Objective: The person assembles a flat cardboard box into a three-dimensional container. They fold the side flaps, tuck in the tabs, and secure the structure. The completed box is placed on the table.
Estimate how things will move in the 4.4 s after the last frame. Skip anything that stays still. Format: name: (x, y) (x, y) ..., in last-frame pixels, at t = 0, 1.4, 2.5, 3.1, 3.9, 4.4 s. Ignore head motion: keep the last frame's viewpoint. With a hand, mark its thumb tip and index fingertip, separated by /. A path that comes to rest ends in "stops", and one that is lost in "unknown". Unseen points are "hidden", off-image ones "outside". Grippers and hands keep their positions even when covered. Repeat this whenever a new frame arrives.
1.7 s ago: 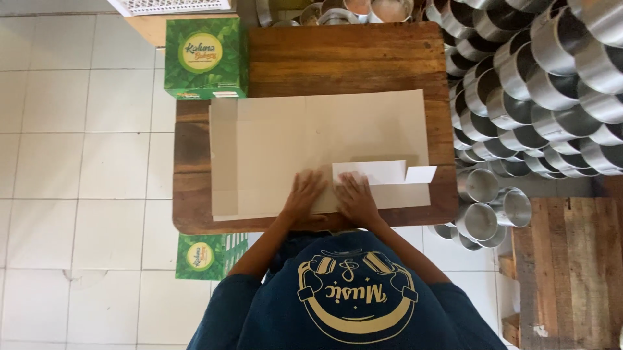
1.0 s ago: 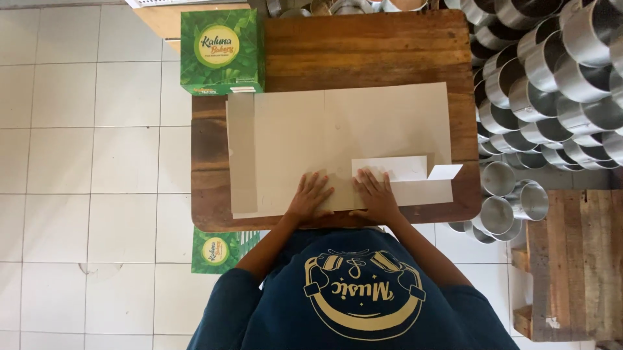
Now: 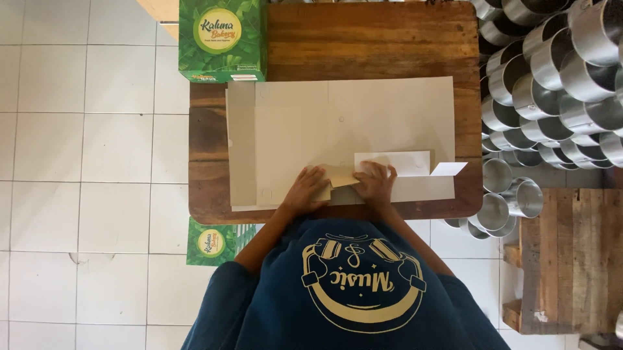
green and white cardboard bakery box: (342, 139) (339, 135) (338, 131) (352, 131) (375, 122) (374, 114)
left hand: (330, 204)/(330, 178) (336, 157)/(330, 156) (308, 204)/(313, 177) (319, 198)/(331, 175) (305, 187)/(310, 170) (300, 157)/(297, 158)
right hand: (353, 184)/(356, 174) (348, 174)/(356, 162) (336, 175)/(340, 149) (363, 170)/(365, 154) (360, 190)/(369, 156) (362, 161)/(366, 155)

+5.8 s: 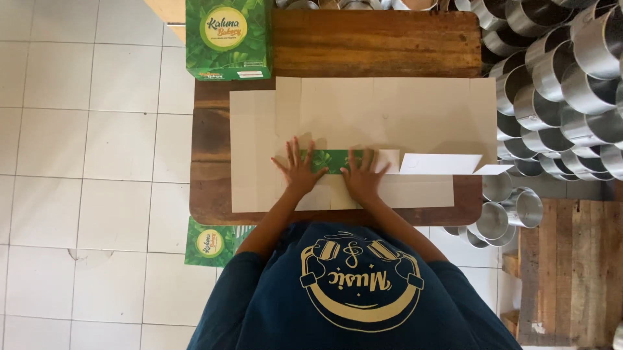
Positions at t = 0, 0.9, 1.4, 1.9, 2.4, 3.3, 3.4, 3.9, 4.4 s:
green and white cardboard bakery box: (386, 126) (386, 131) (388, 133) (384, 136) (382, 209) (324, 152) (324, 153) (327, 153) (329, 152)
left hand: (328, 168)/(311, 140) (286, 183)/(294, 188) (293, 184)/(295, 191) (302, 193)/(295, 184) (315, 208)/(325, 199) (345, 199)/(362, 179) (348, 202)/(362, 178) (352, 202)/(363, 180) (356, 175)/(354, 168)
right hand: (341, 170)/(352, 147) (306, 183)/(313, 181) (306, 185)/(305, 175) (324, 187)/(313, 178) (521, 273)/(502, 269) (441, 195)/(428, 172) (438, 192)/(429, 174) (429, 161)/(442, 147) (429, 177)/(421, 166)

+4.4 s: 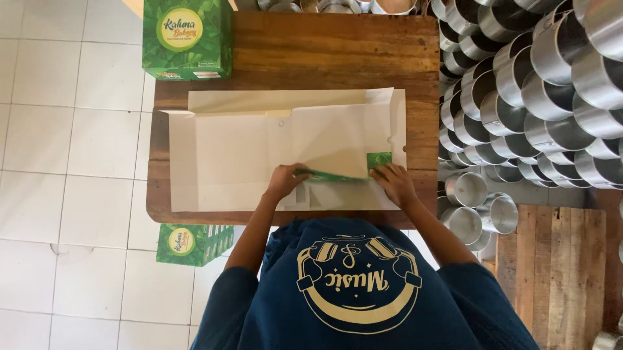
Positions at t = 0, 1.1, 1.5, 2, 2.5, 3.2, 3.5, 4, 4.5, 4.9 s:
green and white cardboard bakery box: (282, 154) (288, 152) (286, 151) (295, 152) (292, 146) (287, 143) (286, 142) (319, 139) stops
left hand: (309, 177)/(308, 170) (329, 163)/(326, 142) (335, 168)/(326, 142) (303, 211)/(301, 175) (279, 191)/(282, 184) (279, 190)/(278, 173) (281, 193)/(276, 168) (259, 193)/(260, 173) (259, 182)/(262, 177) (249, 187)/(248, 168)
right hand: (381, 180)/(372, 170) (354, 189)/(347, 170) (342, 187)/(338, 168) (324, 193)/(315, 172) (300, 195)/(300, 175) (295, 173)/(301, 161) (289, 179)/(291, 165) (317, 175)/(322, 159) (299, 187)/(301, 169) (315, 173)/(318, 168)

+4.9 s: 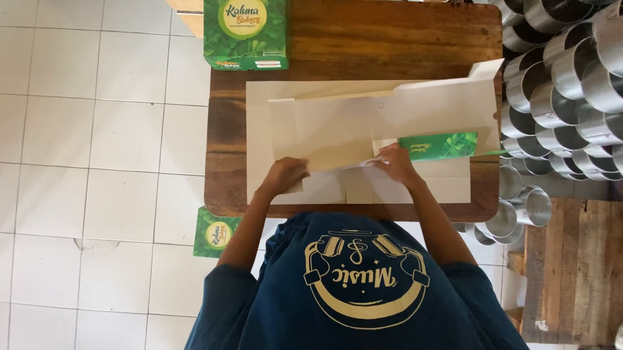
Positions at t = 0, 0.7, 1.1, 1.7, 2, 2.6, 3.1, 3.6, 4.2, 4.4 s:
green and white cardboard bakery box: (382, 128) (382, 127) (381, 128) (380, 131) (387, 130) (392, 128) (393, 128) (391, 133) (403, 121) (399, 117)
left hand: (309, 180)/(307, 161) (305, 162)/(313, 145) (339, 188)/(333, 157) (308, 180)/(301, 156) (286, 174)/(275, 162) (311, 191)/(313, 185) (309, 186)/(310, 182) (304, 199)/(301, 196) (343, 190)/(339, 190) (353, 192)/(348, 191)
right hand: (370, 165)/(373, 160) (367, 160)/(353, 149) (346, 175)/(355, 147) (325, 190)/(334, 154) (319, 204)/(311, 172) (318, 179)/(320, 159) (320, 201)/(311, 180) (354, 186)/(345, 169) (378, 191)/(381, 188) (379, 187)/(383, 184)

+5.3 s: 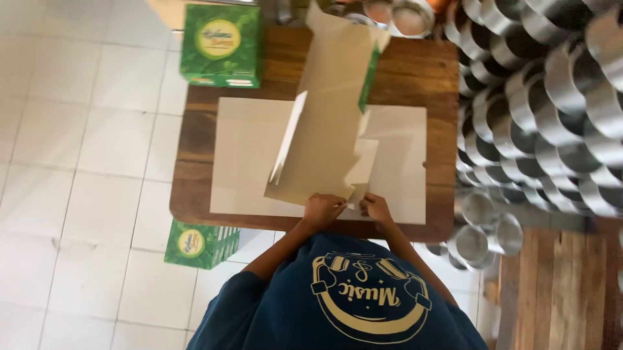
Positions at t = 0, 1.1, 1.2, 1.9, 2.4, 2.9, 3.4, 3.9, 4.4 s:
green and white cardboard bakery box: (329, 117) (332, 120) (333, 120) (333, 122) (334, 126) (333, 129) stops
left hand: (345, 207)/(341, 204) (351, 205)/(350, 196) (353, 205)/(352, 197) (353, 209)/(354, 201) (357, 217)/(354, 205) (348, 218)/(347, 216) (350, 221)/(349, 219) (351, 225)/(352, 222) (349, 225)/(344, 220)
right hand: (361, 200)/(358, 200) (363, 215)/(355, 201) (363, 215)/(355, 202) (365, 203)/(362, 208) (362, 209)/(361, 214) (357, 215)/(359, 221) (357, 216)/(356, 221) (351, 222)/(362, 226) (345, 217)/(351, 216)

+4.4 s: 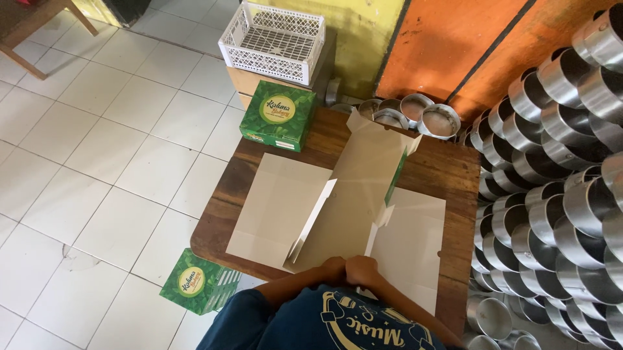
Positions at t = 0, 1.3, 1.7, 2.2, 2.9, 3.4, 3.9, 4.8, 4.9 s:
green and white cardboard bakery box: (356, 194) (360, 192) (356, 195) (354, 194) (354, 191) (348, 222) (350, 224) (356, 231) (356, 236)
left hand: (354, 286)/(350, 281) (376, 202)/(376, 202) (402, 210)/(396, 204) (375, 211)/(379, 205) (382, 228)/(387, 216) (381, 242)/(389, 233) (390, 250)/(392, 232) (396, 257)/(397, 233) (396, 262)/(381, 257)
right hand: (352, 277)/(358, 278) (373, 246)/(385, 228) (382, 234)/(385, 228) (388, 233)/(386, 233) (397, 238)/(390, 236) (400, 236)/(394, 234) (392, 243)/(392, 235) (401, 243)/(399, 238) (394, 245)/(395, 239)

